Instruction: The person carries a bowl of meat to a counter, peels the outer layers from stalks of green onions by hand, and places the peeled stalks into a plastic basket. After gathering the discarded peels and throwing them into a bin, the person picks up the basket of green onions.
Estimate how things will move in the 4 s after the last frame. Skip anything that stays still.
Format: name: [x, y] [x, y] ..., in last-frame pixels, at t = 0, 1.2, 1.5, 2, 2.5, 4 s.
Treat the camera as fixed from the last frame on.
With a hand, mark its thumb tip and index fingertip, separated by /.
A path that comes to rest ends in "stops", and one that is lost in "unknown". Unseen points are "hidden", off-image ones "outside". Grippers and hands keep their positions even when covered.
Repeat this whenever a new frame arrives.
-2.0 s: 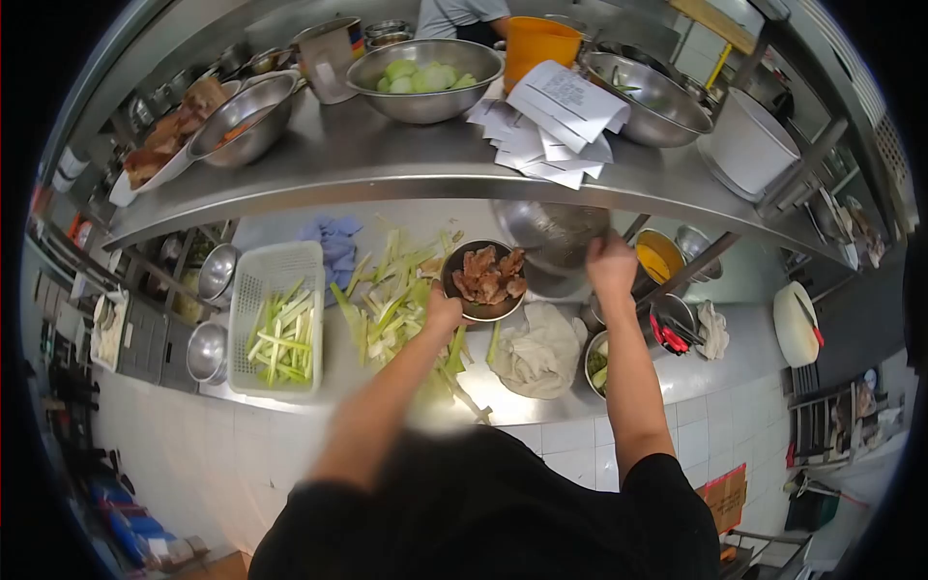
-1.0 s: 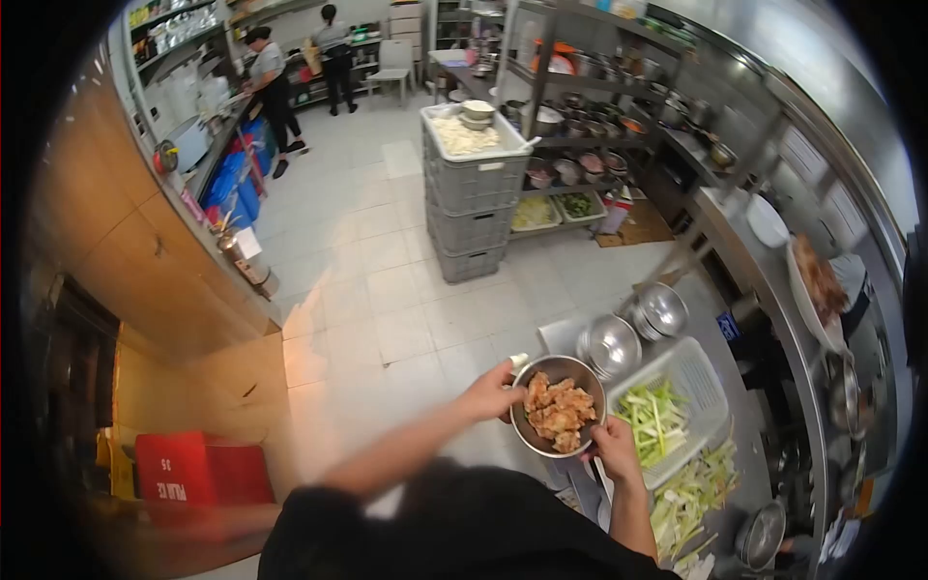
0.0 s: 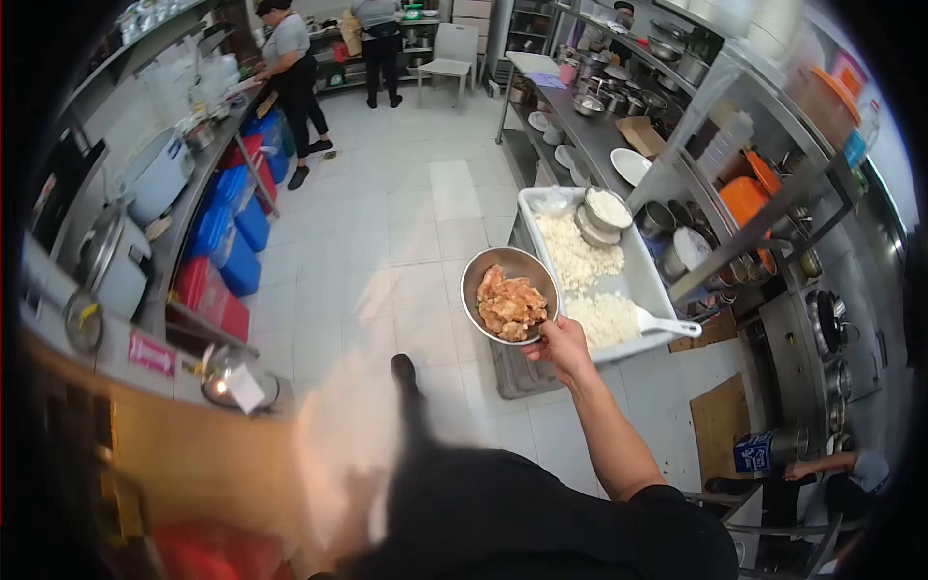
small steel bowl of meat: [510, 296] [562, 146] [568, 143] [593, 124] [595, 91] [625, 86]
left hand: [381, 462]/[346, 460] [563, 152]/[559, 148] [577, 166]/[578, 162] [572, 160]/[576, 156] [558, 96]/[555, 99] [613, 82]/[612, 86]
right hand: [540, 320]/[532, 324] [563, 160]/[559, 159] [566, 154]/[564, 152] [593, 133]/[591, 131] [598, 101]/[594, 101] [624, 94]/[615, 97]

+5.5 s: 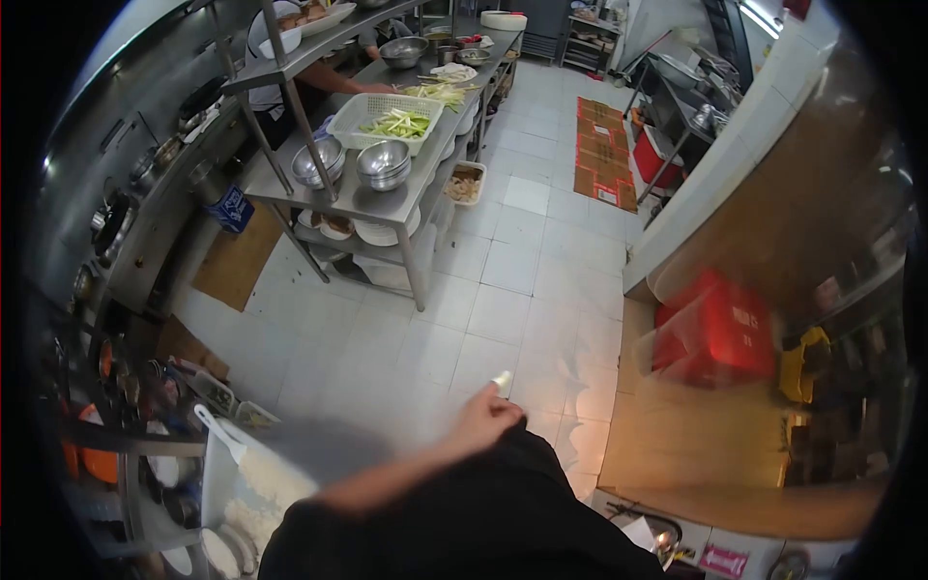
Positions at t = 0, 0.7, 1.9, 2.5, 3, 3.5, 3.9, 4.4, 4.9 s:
green onion stalk: hidden hidden [457, 81] [450, 68] [446, 71] [448, 70] [443, 81] [436, 68] [444, 67]
left hand: [512, 412]/[505, 377] [543, 178]/[530, 170] [464, 75]/[462, 79] [456, 65]/[453, 69] [448, 69]/[447, 72] [452, 66]/[448, 69] [449, 81]/[447, 82] [444, 68]/[440, 70] [447, 66]/[445, 69]
right hand: [573, 500]/[578, 499] [586, 199]/[588, 198] [448, 73]/[451, 78] [465, 67]/[467, 70] [458, 72]/[460, 72] [455, 69]/[458, 69] [435, 47]/[436, 51] [452, 66]/[452, 69] [453, 67]/[454, 67]

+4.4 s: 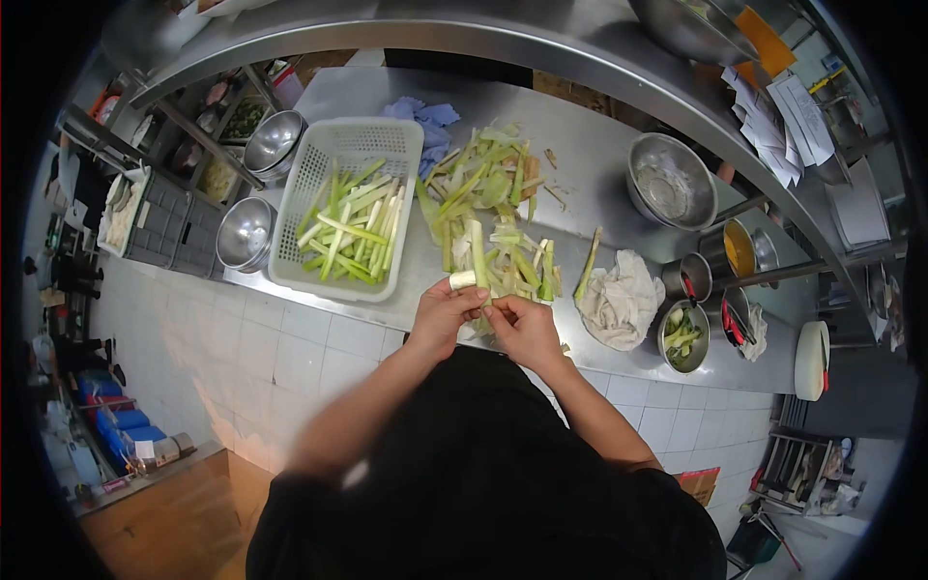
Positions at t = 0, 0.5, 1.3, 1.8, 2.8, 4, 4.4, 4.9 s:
green onion stalk: [480, 264] [495, 285] [483, 280] [501, 280] [500, 288] [500, 282] [490, 278] [456, 268]
left hand: [483, 287]/[479, 277] [492, 293]/[496, 287] [459, 299]/[459, 284] [478, 312]/[476, 298] [476, 318]/[473, 311] [476, 312]/[467, 313] [462, 308]/[458, 301] [432, 298]/[432, 293]
right hand: [489, 306]/[493, 307] [499, 310]/[504, 310] [607, 234]/[596, 240] [528, 254]/[521, 257] [528, 267]/[518, 264] [525, 259]/[517, 258] [515, 257]/[509, 257] [490, 247]/[484, 252]

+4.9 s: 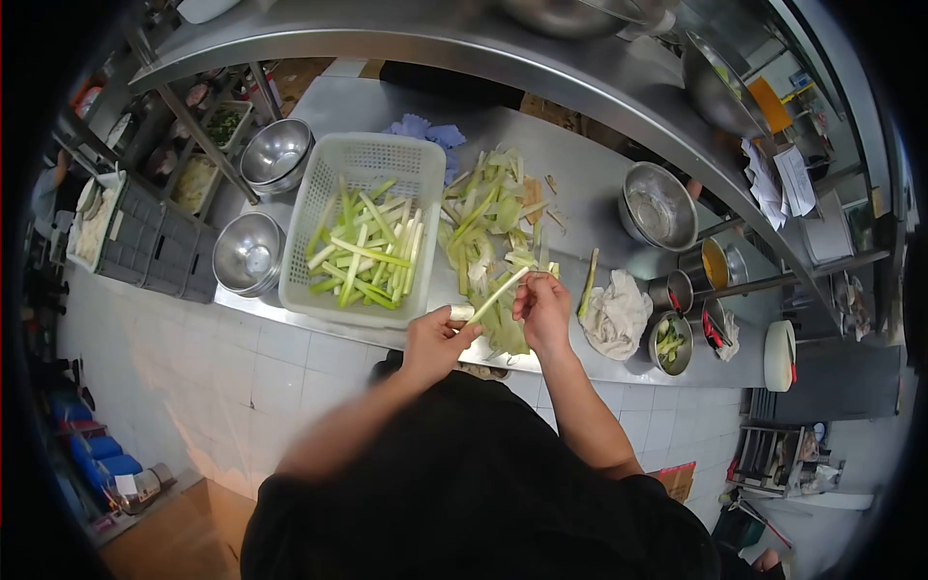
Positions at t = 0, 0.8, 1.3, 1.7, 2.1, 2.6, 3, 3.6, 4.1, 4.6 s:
green onion stalk: [497, 294] [467, 312] [425, 292] [431, 269] hidden hidden hidden hidden hidden hidden
green onion stalk: [555, 291] [555, 291] [555, 291] [555, 291] [566, 278] [523, 274] [522, 292] [574, 305] [544, 290] [529, 322]
left hand: [476, 324]/[473, 319] [438, 320]/[449, 317] [408, 302]/[415, 299] [435, 291]/[415, 285] [538, 306]/[525, 296] [530, 281]/[522, 273] [529, 313]/[525, 304] [524, 266]/[511, 252] [553, 296]/[547, 287] [545, 309]/[541, 298]
right hand: [530, 275]/[525, 280] [509, 274]/[506, 280] [549, 256]/[538, 261] [577, 261]/[578, 261] [576, 262]/[581, 258] [534, 300]/[533, 309] [535, 320]/[536, 338] [589, 329]/[586, 347] [562, 281]/[557, 279] [550, 292]/[554, 297]

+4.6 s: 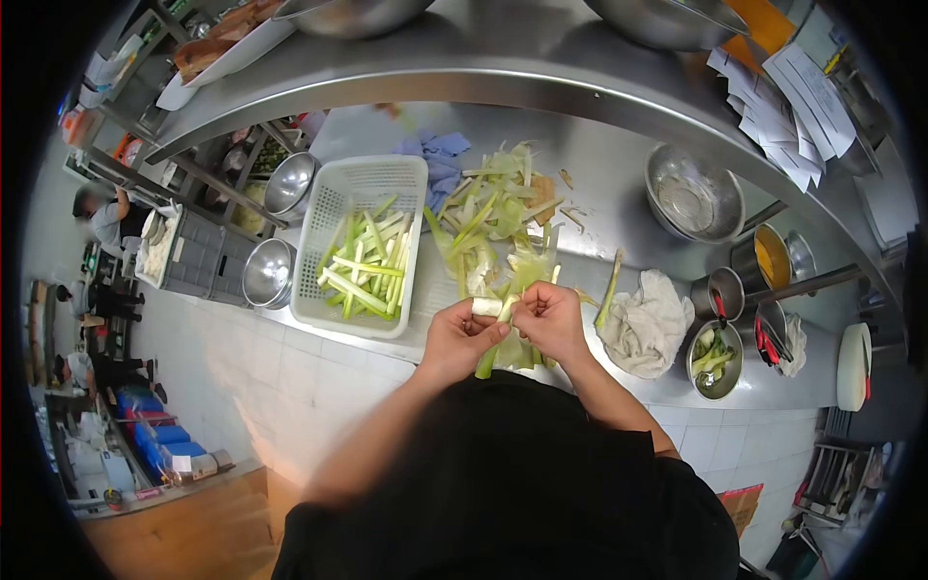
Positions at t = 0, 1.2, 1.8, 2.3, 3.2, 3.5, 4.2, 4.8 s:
green onion stalk: [496, 336] [498, 328] [486, 322] [350, 246] hidden hidden hidden hidden
green onion stalk: hidden hidden hidden hidden [533, 299] [516, 309] [520, 299] [525, 306]
left hand: [505, 324]/[504, 310] [498, 311]/[510, 310] [481, 298]/[495, 300] [384, 262]/[360, 254] [531, 325]/[532, 320] [501, 324]/[501, 316] [496, 315]/[498, 310] [507, 320]/[507, 319]
right hand: [513, 303]/[518, 309] [518, 294]/[518, 294] [515, 291]/[510, 287] [568, 288]/[572, 288] [531, 331]/[538, 339] [604, 282]/[599, 295] [532, 279]/[534, 280] [542, 293]/[542, 290]

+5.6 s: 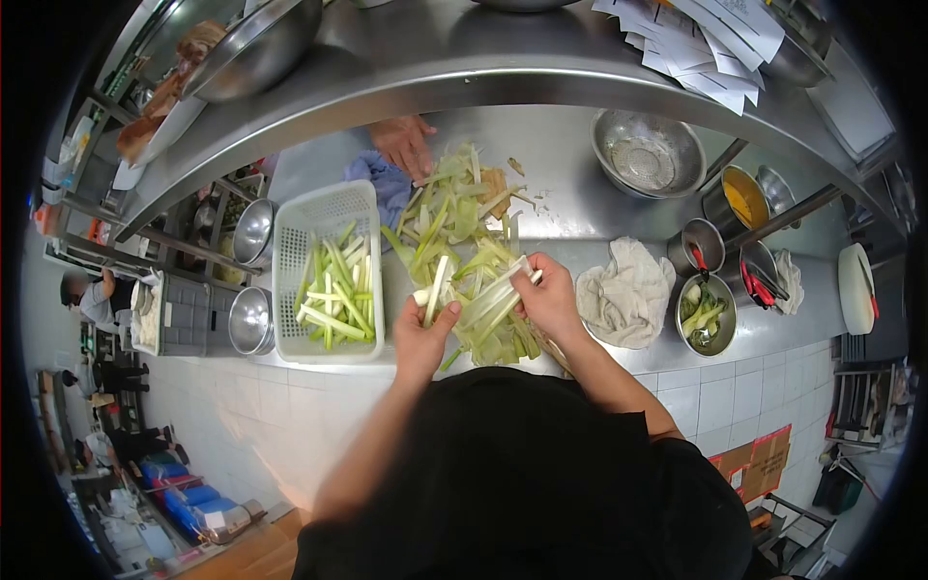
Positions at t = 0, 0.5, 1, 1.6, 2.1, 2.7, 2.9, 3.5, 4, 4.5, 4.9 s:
green onion stalk: [435, 290] [422, 276] [392, 274] hidden hidden hidden hidden hidden hidden hidden hidden
green onion stalk: hidden hidden hidden hidden [523, 286] [512, 314] [504, 304] [495, 306] [473, 307] [498, 297] [478, 286]
left hand: [456, 300]/[446, 292] [443, 290]/[438, 284] [407, 291]/[411, 280] [426, 283]/[406, 265] [514, 312]/[508, 289] [500, 331]/[489, 304] [493, 320]/[478, 302] [487, 305]/[497, 312] [471, 295]/[480, 314] [485, 317]/[490, 337] [475, 312]/[483, 325]
right hand: [513, 268]/[513, 273] [493, 307]/[500, 295] [498, 289]/[507, 279] [517, 309]/[524, 301] [528, 280]/[534, 287] [537, 280]/[536, 291] [542, 274]/[533, 284] [523, 276]/[522, 289] [537, 271]/[546, 260] [491, 263]/[506, 256] [603, 258]/[625, 240]

